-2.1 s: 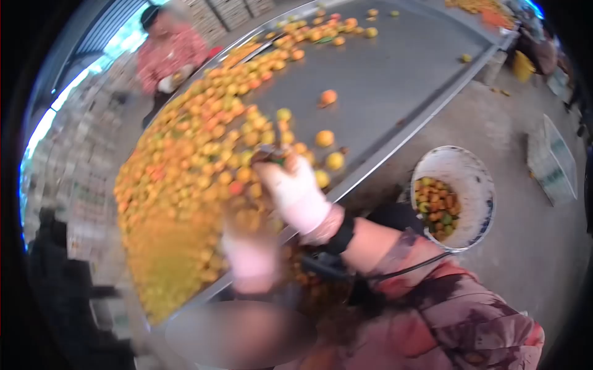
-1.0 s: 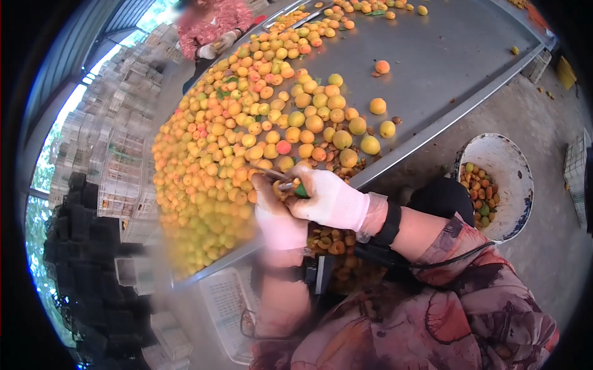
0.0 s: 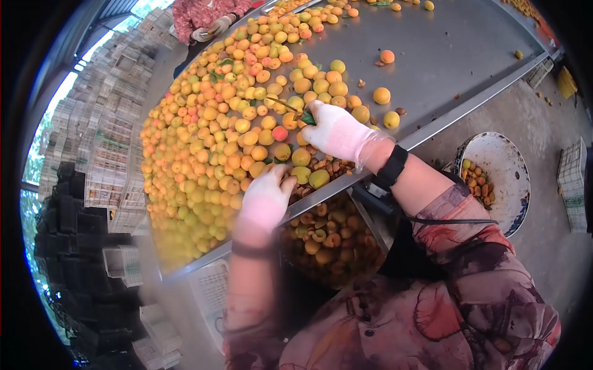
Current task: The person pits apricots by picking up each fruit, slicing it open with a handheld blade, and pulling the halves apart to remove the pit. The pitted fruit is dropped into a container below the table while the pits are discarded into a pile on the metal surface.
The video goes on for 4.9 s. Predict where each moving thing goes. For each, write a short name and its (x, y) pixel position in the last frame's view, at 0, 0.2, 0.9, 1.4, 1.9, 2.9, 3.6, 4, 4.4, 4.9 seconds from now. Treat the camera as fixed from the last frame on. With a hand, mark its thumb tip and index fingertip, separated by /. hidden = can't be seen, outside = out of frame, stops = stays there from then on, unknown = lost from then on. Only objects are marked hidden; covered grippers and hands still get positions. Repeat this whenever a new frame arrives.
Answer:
curved knife with green handle: (299, 114) (301, 117) (306, 134) (296, 172) (295, 183) (293, 188) (297, 192) (298, 195) (294, 191) (295, 191)
yellow-green apricot: (300, 175) (300, 175) (297, 174) (280, 187) (281, 194) (263, 191) (272, 192) (265, 196) (268, 183) (273, 178)
left hand: (293, 178)/(286, 170) (301, 180)/(294, 166) (299, 180)/(291, 164) (272, 194)/(272, 170) (278, 199)/(276, 180) (259, 203)/(256, 177) (264, 200)/(268, 174) (278, 210)/(236, 165) (273, 195)/(265, 177) (276, 199)/(273, 177)
right hand: (306, 131)/(313, 119) (305, 134)/(313, 126) (313, 154)/(320, 146) (305, 190)/(311, 178) (302, 202)/(305, 185) (304, 206)/(304, 196) (309, 207)/(305, 186) (311, 209)/(313, 195) (306, 208)/(307, 192) (304, 209)/(303, 185)

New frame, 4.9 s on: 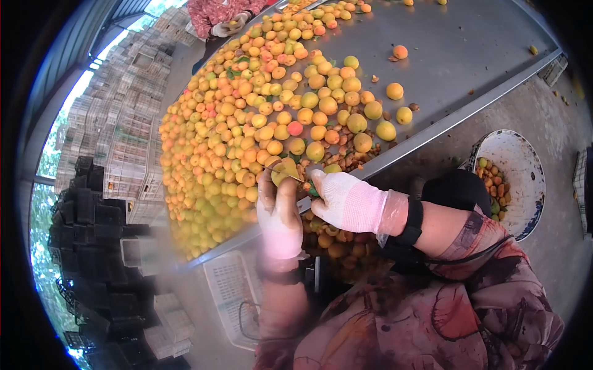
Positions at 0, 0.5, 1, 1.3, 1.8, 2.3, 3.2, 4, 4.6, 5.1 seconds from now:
curved knife with green handle: (306, 185) (303, 187) (305, 185) (305, 185) (305, 185) (297, 181) (294, 178) (289, 237) (294, 186) (285, 190)
yellow-green apricot: (284, 172) (285, 177) (285, 178) (286, 179) (253, 193) (295, 192) (291, 189) (296, 208) (300, 222) (291, 221)
left hand: (287, 192)/(284, 171) (290, 185)/(286, 173) (303, 185)/(286, 167) (297, 191)/(290, 174) (235, 192)/(252, 177) (280, 185)/(288, 176) (287, 182)/(293, 179) (290, 215)/(299, 215) (274, 206)/(301, 209) (264, 211)/(285, 202)
right hand: (314, 202)/(314, 180) (311, 203)/(319, 190) (312, 202)/(318, 187) (311, 202)/(317, 189) (313, 199)/(313, 189) (296, 194)/(308, 181) (292, 188)/(303, 182) (296, 239)/(302, 223) (292, 201)/(294, 195) (279, 216)/(277, 205)

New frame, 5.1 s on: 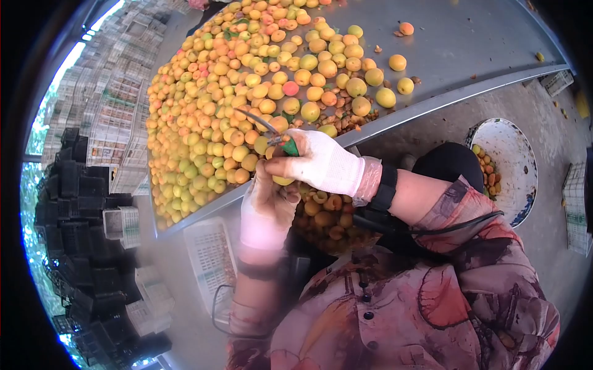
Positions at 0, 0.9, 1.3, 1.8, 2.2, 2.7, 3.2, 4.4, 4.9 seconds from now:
curved knife with green handle: (280, 139) (277, 142) (300, 105) (293, 102) (318, 89) (317, 125) (320, 104) (322, 108) (281, 172)
yellow-green apricot: (283, 175) (271, 160) (259, 165) (272, 177) (302, 175) (299, 174) (303, 172) (305, 173) (308, 175)
left hand: (254, 163)/(277, 157) (252, 164)/(262, 149) (237, 171)/(253, 147) (272, 170)/(269, 158) (306, 165)/(291, 152) (292, 157)/(294, 146) (270, 148)/(297, 141) (284, 156)/(294, 152) (272, 160)/(293, 149)
right hand: (272, 166)/(269, 156) (273, 165)/(274, 146) (294, 125)/(296, 141) (286, 123)/(279, 128) (289, 105)/(288, 108) (280, 140)/(284, 141) (289, 119)/(296, 130) (295, 114)/(294, 126) (273, 178)/(282, 169)

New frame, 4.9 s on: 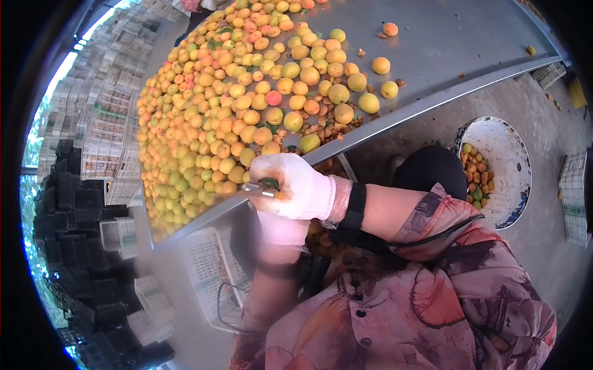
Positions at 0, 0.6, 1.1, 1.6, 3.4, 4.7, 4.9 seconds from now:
curved knife with green handle: (259, 191) (313, 103) (299, 110) (308, 106) (292, 135) (293, 125) (311, 108)
left hand: (254, 175)/(274, 163) (264, 168)/(291, 171) (284, 176)/(289, 167) (294, 180)/(291, 177) (303, 174)/(286, 159) (300, 174)/(282, 169) (292, 177)/(282, 175)
right hand: (251, 197)/(260, 187) (287, 116)/(290, 134) (275, 128)/(279, 140) (286, 115)/(296, 130) (269, 136)/(268, 131) (270, 125)/(268, 129) (287, 116)/(291, 128)

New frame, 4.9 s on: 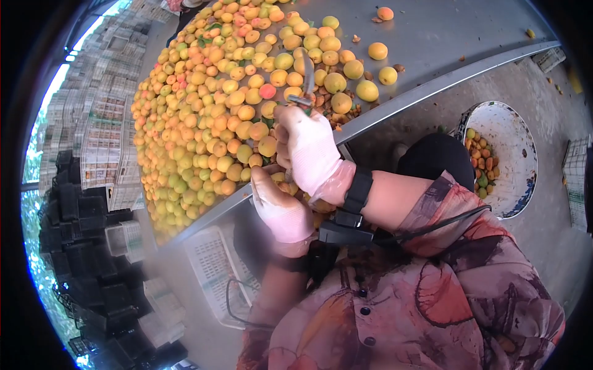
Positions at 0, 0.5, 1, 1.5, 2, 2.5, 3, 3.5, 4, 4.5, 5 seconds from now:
curved knife with green handle: (304, 101) (297, 103) (273, 128) (305, 77) (258, 141) (258, 139) (272, 109) (242, 150) (256, 166) (295, 91) (287, 104)
yellow-green apricot: (284, 182) (283, 183) (276, 180) (269, 176) (247, 162) (249, 186) (274, 202) hidden hidden hidden hidden
yellow-green apricot: hidden hidden hidden hidden (285, 113) (285, 113) (262, 140) (240, 168) (236, 183) (168, 200) (154, 208)
left hand: (289, 174)/(279, 172) (276, 167)/(274, 160) (289, 165)/(291, 155) (257, 159)/(274, 153) (248, 158)/(233, 142) (248, 178)/(253, 172) (282, 202)/(284, 192) (219, 182)/(241, 158) (214, 187)/(231, 169) (179, 193)/(159, 195) (148, 216)/(151, 198)
right hand: (278, 111)/(284, 123) (275, 112)/(279, 128) (252, 143)/(250, 149) (273, 94)/(283, 115) (250, 161)/(253, 152) (258, 162)/(257, 162) (283, 110)/(280, 104) (250, 182)/(236, 143) (270, 177)/(268, 162) (297, 109)/(293, 96) (288, 120)/(287, 106)

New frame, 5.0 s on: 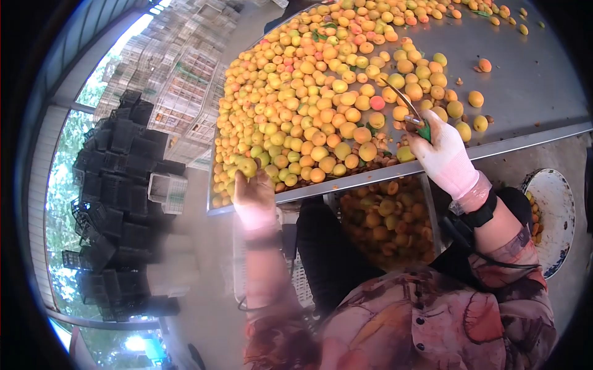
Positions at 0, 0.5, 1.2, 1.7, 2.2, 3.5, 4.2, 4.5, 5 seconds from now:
curved knife with green handle: (416, 123) (409, 131) (451, 84) (445, 83) (425, 125) (390, 153) (380, 163) (377, 164) (386, 151)
yellow-green apricot: (247, 167) (252, 182) hidden hidden hidden hidden hidden hidden hidden
greenish apricot: (406, 154) (406, 154) (406, 154) (400, 140) (238, 170) hidden hidden hidden hidden
yellow-orange apricot: (441, 135) (441, 135) (441, 135) (441, 135) hidden (360, 161) (363, 167) (361, 170) (354, 160)
left hand: (235, 173)/(243, 158) (236, 183)/(248, 171) (379, 162)/(374, 152) (402, 146)/(396, 122) (250, 179)/(248, 174) (371, 172)/(362, 147) (374, 172)/(365, 150) (376, 171)/(367, 151) (356, 165)/(365, 143)
right hand: (415, 136)/(414, 125) (409, 143)/(410, 134) (447, 99)/(446, 92) (445, 96)/(450, 92) (436, 138)/(438, 127) (393, 170)/(397, 159) (386, 179)/(392, 168) (381, 180)/(386, 169) (389, 184)/(389, 193)

